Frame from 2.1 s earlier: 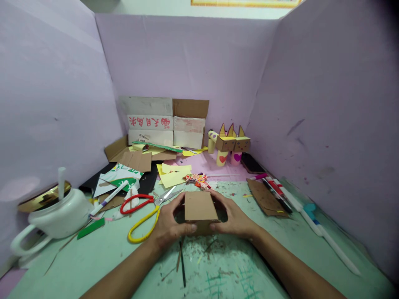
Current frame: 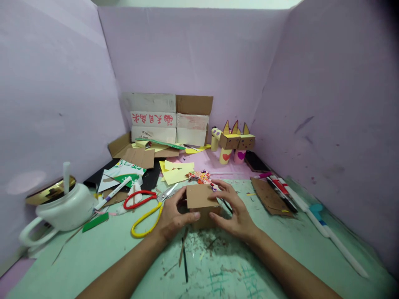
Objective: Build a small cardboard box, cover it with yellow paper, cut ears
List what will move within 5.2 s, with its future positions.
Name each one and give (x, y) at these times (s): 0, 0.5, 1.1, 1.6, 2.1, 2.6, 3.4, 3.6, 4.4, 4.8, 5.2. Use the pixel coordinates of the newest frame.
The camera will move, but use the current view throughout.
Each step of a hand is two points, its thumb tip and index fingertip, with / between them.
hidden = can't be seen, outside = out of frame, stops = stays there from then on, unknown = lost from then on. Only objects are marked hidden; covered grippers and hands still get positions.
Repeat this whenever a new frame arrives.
right hand: (211, 213)/(210, 196) (210, 215)/(209, 207) (208, 217)/(202, 211) (206, 216)/(197, 214) (210, 214)/(208, 213) (217, 215)/(216, 213) stops

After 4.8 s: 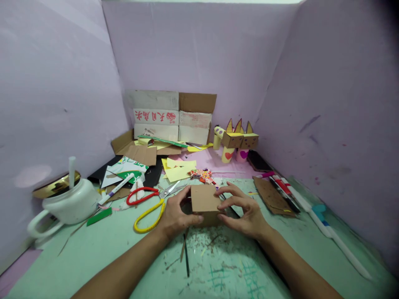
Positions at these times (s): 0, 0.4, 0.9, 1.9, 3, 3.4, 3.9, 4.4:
small brown cardboard box: (206, 205) (206, 205) (204, 201) (213, 196) (209, 206) (210, 205) (219, 202) (218, 200)
left hand: (204, 220)/(199, 187) (204, 220)/(198, 187) (198, 207)/(198, 186) (205, 214)/(190, 176) (198, 222)/(204, 188) (196, 226)/(206, 195) (207, 223)/(190, 176) (203, 211)/(197, 183)
right hand: (220, 214)/(220, 210) (220, 214)/(220, 211) (229, 206)/(225, 180) (217, 215)/(223, 180) (213, 227)/(218, 186) (233, 193)/(217, 184) (231, 187)/(218, 186) (226, 211)/(221, 182)

